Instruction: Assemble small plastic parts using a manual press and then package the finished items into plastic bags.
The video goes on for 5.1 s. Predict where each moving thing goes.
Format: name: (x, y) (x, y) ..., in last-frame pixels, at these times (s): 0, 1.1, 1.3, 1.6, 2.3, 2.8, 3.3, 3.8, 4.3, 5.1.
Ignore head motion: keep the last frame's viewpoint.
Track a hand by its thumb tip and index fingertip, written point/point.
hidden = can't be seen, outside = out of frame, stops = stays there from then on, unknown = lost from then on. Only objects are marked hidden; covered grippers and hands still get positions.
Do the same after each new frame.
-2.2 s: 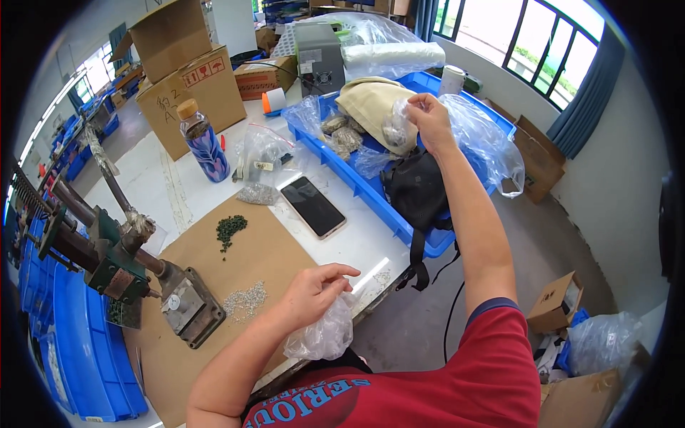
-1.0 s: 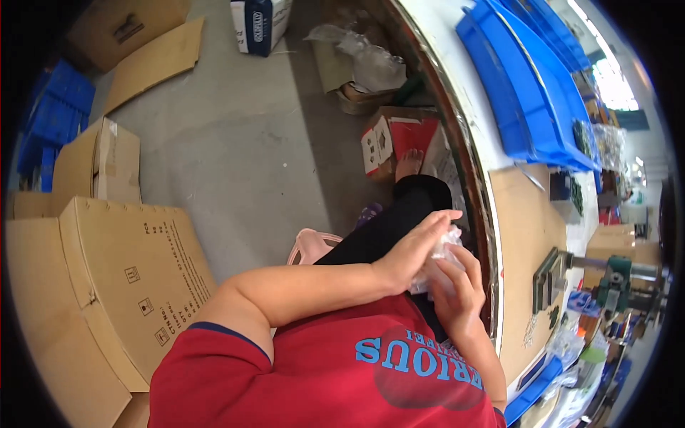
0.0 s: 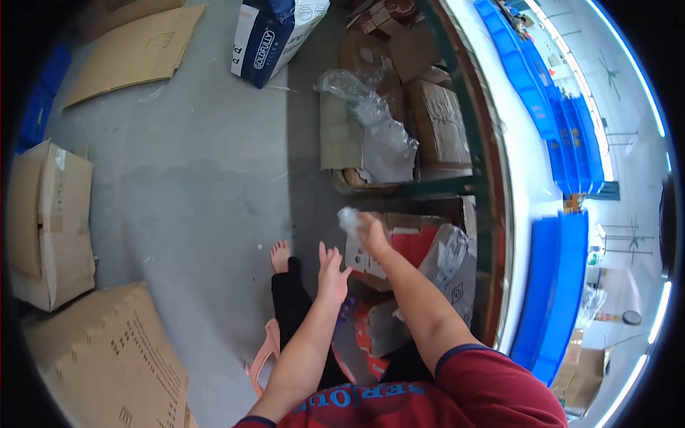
large clear plastic bag: (355, 94) (342, 114) (363, 132) (347, 186) (371, 411) (383, 427) outside outside outside outside
left hand: (331, 253)/(319, 246) (351, 275)/(349, 269) (353, 272)/(351, 264) (336, 258)/(332, 249) (374, 374)/(374, 342) (400, 407)/(406, 382) (404, 413)/(419, 390) (395, 423)/(405, 423) (421, 426)/(436, 424) outside/(449, 421)
right hand: (355, 232)/(353, 218) (367, 143)/(369, 137) (397, 145)/(398, 142) (402, 200)/(402, 192) (392, 387)/(396, 385) (379, 411)/(394, 401) (409, 410)/(425, 398) (417, 419)/(427, 410) outside (424, 414)/(430, 415)

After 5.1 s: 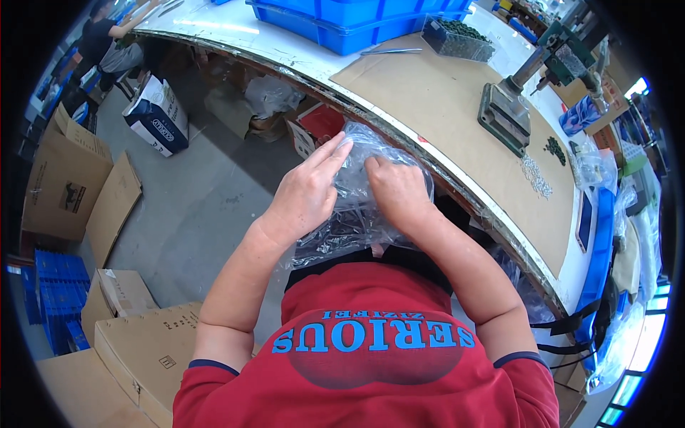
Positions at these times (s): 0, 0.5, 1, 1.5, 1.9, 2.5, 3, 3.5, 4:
large clear plastic bag: (353, 209) (368, 198) (372, 209) (376, 202) (373, 219) (409, 218) (404, 213) (398, 221) (398, 221)
clear plastic packing bag: hidden hidden hidden hidden (393, 158) (452, 159) (513, 156) (475, 196) (436, 177)
clear plastic scrap with red mark: hidden hidden hidden hidden hidden (446, 139) (557, 145) (507, 163) (466, 150)
left hand: (325, 185)/(346, 145) (324, 189)/(349, 140) (332, 192)/(360, 143) (350, 187)/(358, 143) (359, 192)/(358, 152) (394, 193)/(389, 166) (366, 204)/(380, 184) (382, 214)/(402, 184) (368, 186)/(386, 182)
right hand: (376, 183)/(380, 177) (409, 176)/(409, 161) (380, 178)/(377, 171) (396, 168)/(394, 164) (433, 155)/(432, 153) (482, 154)/(482, 146) (569, 159)/(576, 148) (541, 159)/(559, 132) (500, 155)/(512, 132)

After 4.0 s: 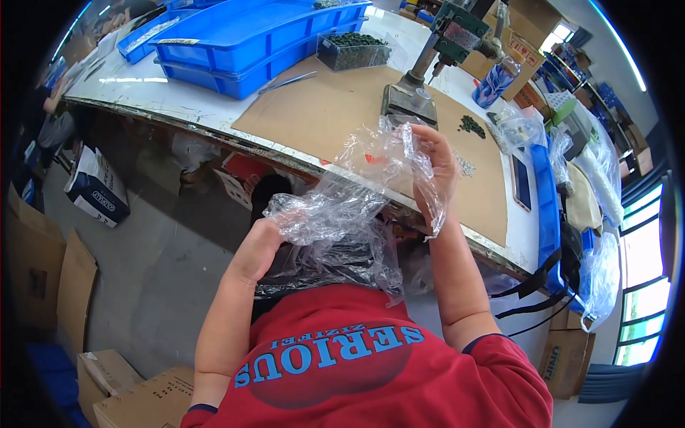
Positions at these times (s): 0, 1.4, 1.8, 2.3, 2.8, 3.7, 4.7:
clear plastic packing bag: (348, 193) (306, 154) (287, 173) (273, 171) (349, 219) (339, 211) (268, 73)
clear plastic scrap with red mark: (371, 158) (367, 125) (365, 143) (483, 222) hidden hidden hidden
left hand: (287, 219)/(304, 210) (225, 182)/(224, 145) (205, 176)/(203, 153) (189, 178)/(188, 161) (258, 175)/(264, 148) (292, 178)/(282, 151) (175, 23)/(173, 22)
right hand: (407, 152)/(413, 126) (415, 112)/(409, 99) (419, 149)/(414, 148) (507, 199)/(504, 197) (461, 215)/(450, 184) (343, 163)/(346, 137) outside/(314, 1)

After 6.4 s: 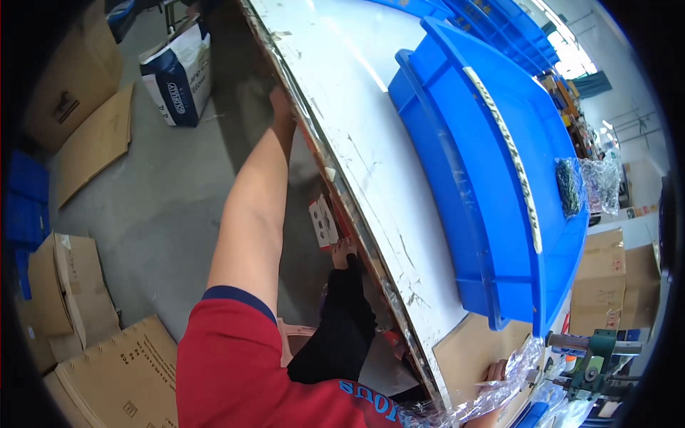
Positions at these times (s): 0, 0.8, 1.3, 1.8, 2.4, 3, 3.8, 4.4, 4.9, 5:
clear plastic packing bag: (492, 394) (488, 382) (459, 355) (499, 377) (593, 244) (579, 200) (568, 175) (564, 169) (558, 157) (550, 160)
clear plastic box: (545, 272) (545, 272) (545, 272) (545, 272) (545, 272) (519, 246) (517, 260) (523, 270) (550, 289) (550, 291)
left hand: (291, 98)/(297, 101) (304, 198)/(312, 191) (426, 386)/(444, 334) (498, 373)/(534, 338) (586, 268)/(611, 270) (563, 179)/(582, 196) (547, 165)/(578, 171) (556, 167)/(578, 158) (548, 138)/(581, 147) (544, 138)/(577, 151)
right hand: (519, 361)/(515, 348) (509, 357)/(508, 344) (521, 339)/(522, 332) (506, 385)/(507, 362) (580, 246)/(574, 246) (555, 267)/(552, 263) (548, 282)/(542, 278) (554, 302)/(539, 301) (567, 332)/(550, 324) (569, 337)/(552, 327)

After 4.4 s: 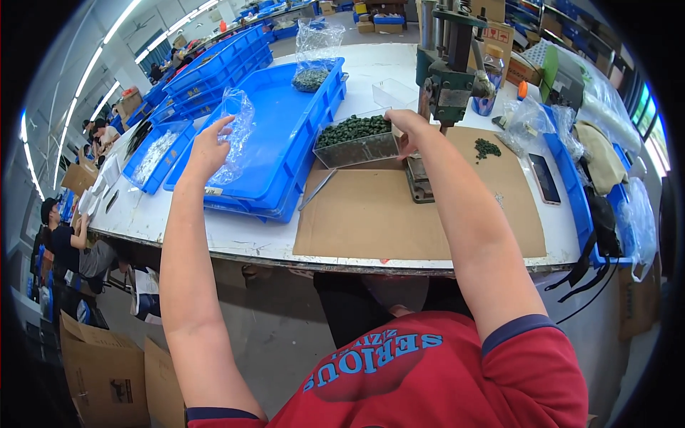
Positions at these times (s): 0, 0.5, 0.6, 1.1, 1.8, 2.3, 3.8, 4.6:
clear plastic packing bag: (232, 134) (230, 134) (233, 138) (261, 146) (216, 136) (206, 130) (224, 158) (243, 154)
clear plastic box: (358, 141) (363, 125) (360, 127) (314, 93) (305, 110) (294, 110) (276, 107) (272, 93)
left hand: (225, 146)/(232, 118) (213, 146)/(229, 111) (216, 147)/(234, 112) (253, 145)/(264, 117) (252, 135)/(265, 99) (241, 136)/(261, 95) (250, 131)/(250, 104) (251, 122)/(251, 95)
right hand: (387, 119)/(394, 130) (400, 113)/(403, 127) (401, 112)/(401, 126) (364, 72)/(365, 89) (343, 84)/(349, 94) (321, 80)/(330, 92) (265, 70)/(286, 70) (251, 55)/(277, 48)

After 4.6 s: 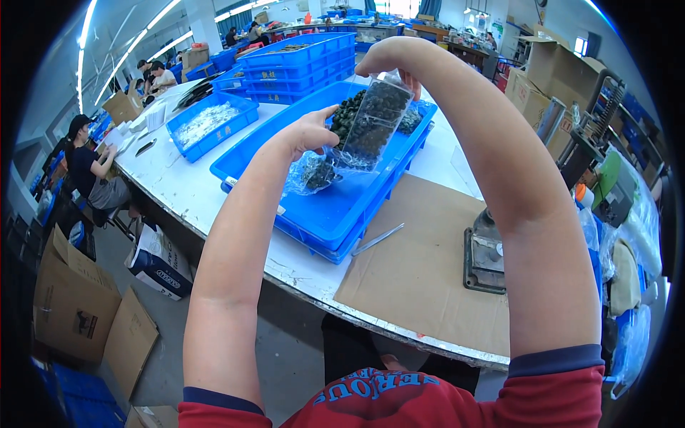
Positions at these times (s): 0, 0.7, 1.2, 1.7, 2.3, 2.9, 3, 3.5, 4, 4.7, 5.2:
clear plastic packing bag: (310, 171) (313, 168) (315, 165) (307, 162) (305, 155) (300, 152) (300, 152) (284, 149) stops
clear plastic box: (370, 123) (373, 118) (363, 101) (329, 91) (304, 75) (436, 143) (448, 171) (444, 213) stops
left hand: (333, 143)/(339, 111) (330, 137)/(337, 107) (330, 124)/(330, 95) (310, 113)/(308, 89) (290, 114)/(289, 90) (266, 122)/(268, 94) (260, 123)/(263, 94) (233, 133)/(241, 100) (226, 142)/(234, 106) (234, 140)/(240, 105) (249, 128)/(252, 100)
right hand: (360, 70)/(386, 74) (359, 60)/(385, 63) (332, 51)/(342, 43) (281, 55)/(295, 45) (250, 45)/(258, 40) (460, 88)/(446, 84) (463, 126)/(448, 125) (449, 137)/(447, 138) (355, 137)/(349, 135) (357, 209)/(351, 209) (274, 116)/(277, 109)

